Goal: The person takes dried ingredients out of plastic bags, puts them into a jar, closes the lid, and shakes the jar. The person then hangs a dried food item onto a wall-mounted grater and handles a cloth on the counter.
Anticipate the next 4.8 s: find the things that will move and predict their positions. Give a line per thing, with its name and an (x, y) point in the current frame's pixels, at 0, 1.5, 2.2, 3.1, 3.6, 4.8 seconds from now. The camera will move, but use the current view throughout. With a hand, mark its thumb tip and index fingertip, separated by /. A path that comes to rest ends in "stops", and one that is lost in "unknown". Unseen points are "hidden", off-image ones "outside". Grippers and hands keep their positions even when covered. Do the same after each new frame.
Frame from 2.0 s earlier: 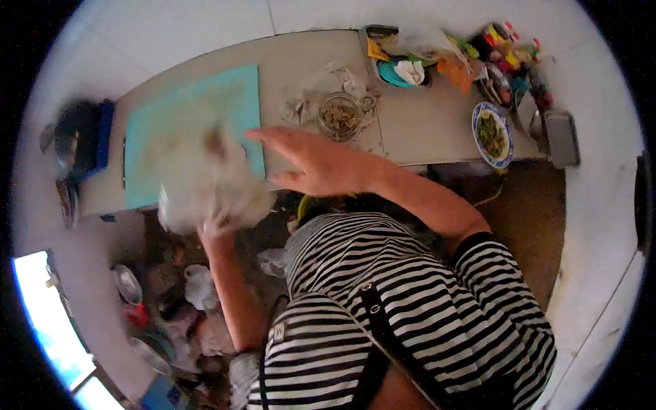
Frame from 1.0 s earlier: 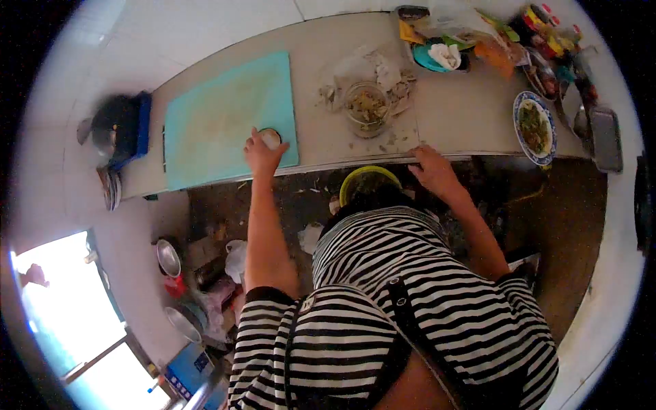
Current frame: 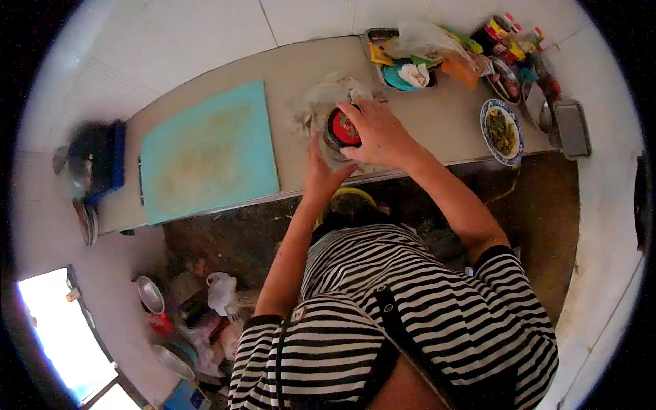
glass jar of dried spices: (337, 140) (344, 141) (327, 133) (315, 94) (308, 95) (295, 108)
red and black jar lid: (346, 126) (389, 133) (374, 132) (372, 106) (370, 104) (344, 65)
left hand: (350, 165)/(317, 131) (308, 117)/(299, 115) (308, 98)/(286, 92) (315, 69)/(280, 48) (280, 70)/(256, 54) (238, 125)/(271, 109)
right hand: (350, 148)/(346, 103) (386, 124)/(385, 106) (365, 123)/(368, 105) (349, 115)/(362, 92) (360, 134)/(353, 110) (328, 86)/(309, 43)

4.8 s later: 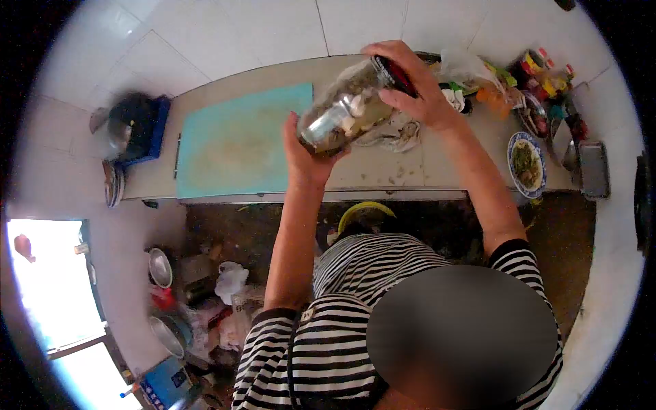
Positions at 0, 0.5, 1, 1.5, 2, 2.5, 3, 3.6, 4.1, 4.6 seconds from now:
glass jar of dried spices: (345, 110) (341, 104) (352, 102) (365, 100) (368, 145) (454, 165) (555, 165) (561, 109) (558, 105) (497, 72)
red and black jar lid: (396, 78) (361, 49) (381, 79) (419, 79) (410, 132) (489, 144) (593, 159) (583, 111) (574, 92) (531, 47)
left hand: (293, 115)/(323, 108) (279, 128)/(292, 107) (273, 103)/(305, 89) (294, 110)/(297, 82) (341, 138)/(366, 130) (358, 156)/(359, 151) (363, 169)/(359, 160) (390, 187)/(372, 165) (394, 191)/(381, 164) (392, 188)/(378, 159)
right hand: (380, 93)/(370, 55) (346, 63)/(341, 39) (375, 117)/(343, 63) (386, 103)/(399, 44) (390, 158)/(401, 100) (472, 158)/(488, 122) (581, 154)/(595, 149) (576, 104)/(588, 109) (569, 92)/(575, 81) (524, 53)/(522, 32)

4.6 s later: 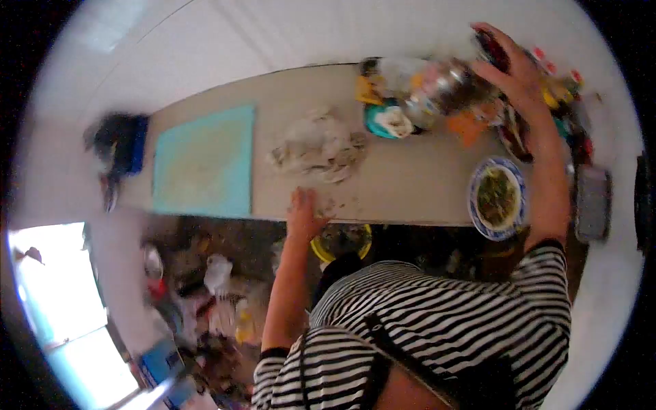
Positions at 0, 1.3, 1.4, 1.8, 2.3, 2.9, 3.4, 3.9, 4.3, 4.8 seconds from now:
glass jar of dried spices: (449, 87) (429, 174) (422, 174) (413, 176) stops
red and black jar lid: (492, 51) (442, 167) (433, 168) (424, 173) stops
clear plastic bag of small spice seeds: (400, 74) (400, 74) (400, 74) (400, 74) (396, 63) (423, 52) (343, 72) (273, 171) (287, 215) (288, 230)
left hand: (324, 218)/(310, 189) (320, 220)/(309, 188) (319, 219)/(308, 188) (324, 216)/(314, 191) (324, 189)/(313, 172) (321, 182)/(315, 165) (318, 163)/(300, 146) (255, 207)/(251, 202) (265, 246)/(259, 236) (268, 252)/(261, 237)
right hand: (475, 63)/(477, 27) (436, 185)/(436, 150) (427, 187)/(426, 152) (430, 122)/(438, 81) (421, 54)/(418, 45) (411, 4)/outside (304, 43)/(310, 49) (277, 165)/(266, 150) (307, 200)/(288, 182) (306, 229)/(291, 203)

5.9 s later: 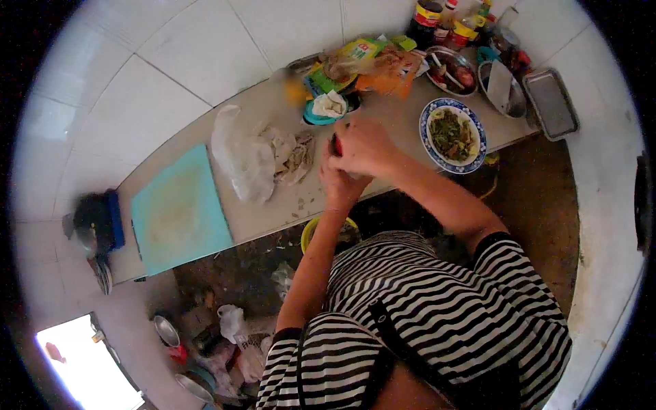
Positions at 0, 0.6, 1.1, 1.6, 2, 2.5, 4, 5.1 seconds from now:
red and black jar lid: (343, 145) (345, 143) (369, 130) stops
clear plastic bag of small spice seeds: (242, 154) (242, 154) (237, 144) (208, 180) (271, 188) (293, 229) (317, 209) (375, 195)
left hand: (370, 170)/(336, 141) (365, 160)/(333, 142) (273, 172)/(247, 152) (217, 206)/(213, 197) (292, 265)/(280, 236) (322, 270)/(291, 222) (367, 249)/(378, 216) (354, 215)/(349, 204)
right hand: (336, 154)/(344, 128) (348, 160)/(329, 143) (375, 110)/(370, 106) (295, 193)/(287, 183) (283, 186)/(264, 190) (304, 214)/(283, 205) (319, 236)/(302, 230) (378, 170)/(368, 160)

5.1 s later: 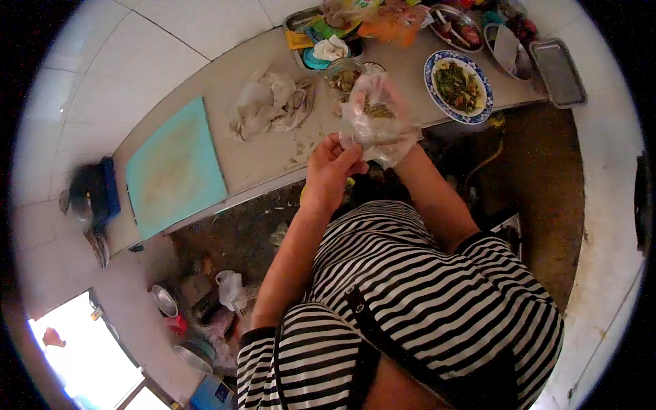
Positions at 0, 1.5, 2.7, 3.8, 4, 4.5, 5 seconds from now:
clear plastic bag of small spice seeds: (379, 121) (351, 41) (357, 57) (353, 59) (354, 49) (349, 48) (314, 45)
left hand: (356, 144)/(351, 136) (361, 87)/(321, 52) (361, 91)/(324, 55) (358, 89)/(330, 62) (362, 89)/(330, 63) (358, 90)/(320, 60) (342, 83)/(326, 67)
right hand: (381, 92)/(370, 85) (352, 59)/(339, 44) (358, 72)/(350, 52) (367, 75)/(357, 54) (371, 72)/(360, 50) (364, 70)/(350, 53) (356, 68)/(346, 56)

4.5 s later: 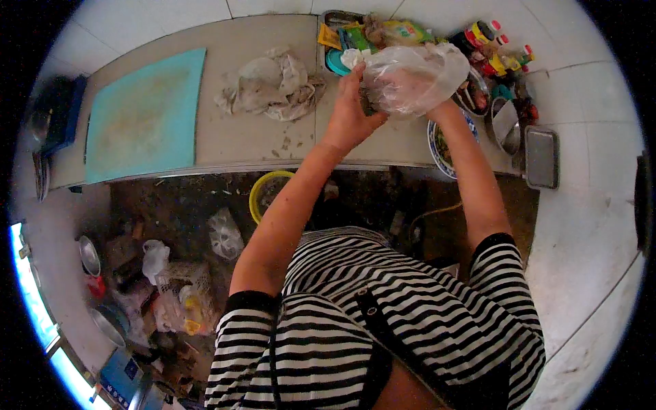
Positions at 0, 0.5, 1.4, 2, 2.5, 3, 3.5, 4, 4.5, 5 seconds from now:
glass jar of dried spices: (372, 99) (367, 110) (367, 110) (367, 110) (359, 103) (360, 105) (360, 105) (360, 105) (358, 110) (350, 110)
red and black jar lid: hidden hidden hidden hidden hidden (397, 101) (378, 99) (417, 90) (371, 94) (367, 95)
clear plastic bag of small spice seeds: (413, 79) (396, 64) (402, 62) (408, 75) (423, 86) (221, 157) (178, 246) (212, 244) stops
left hand: (382, 113)/(363, 70) (367, 99)/(359, 78) (358, 91)/(357, 77) (353, 88)/(353, 78) (370, 112)/(368, 80) (215, 180)/(213, 165) (188, 242)/(170, 228) (372, 136)/(342, 95) (367, 128)/(343, 93) (353, 125)/(338, 97)
right hand: (391, 97)/(384, 75) (391, 93)/(387, 78) (397, 97)/(403, 79) (399, 103)/(394, 85) (388, 110)/(384, 90) (432, 112)/(434, 100) (376, 114)/(383, 88) (409, 97)/(421, 85) (372, 117)/(370, 81) (357, 110)/(360, 76)

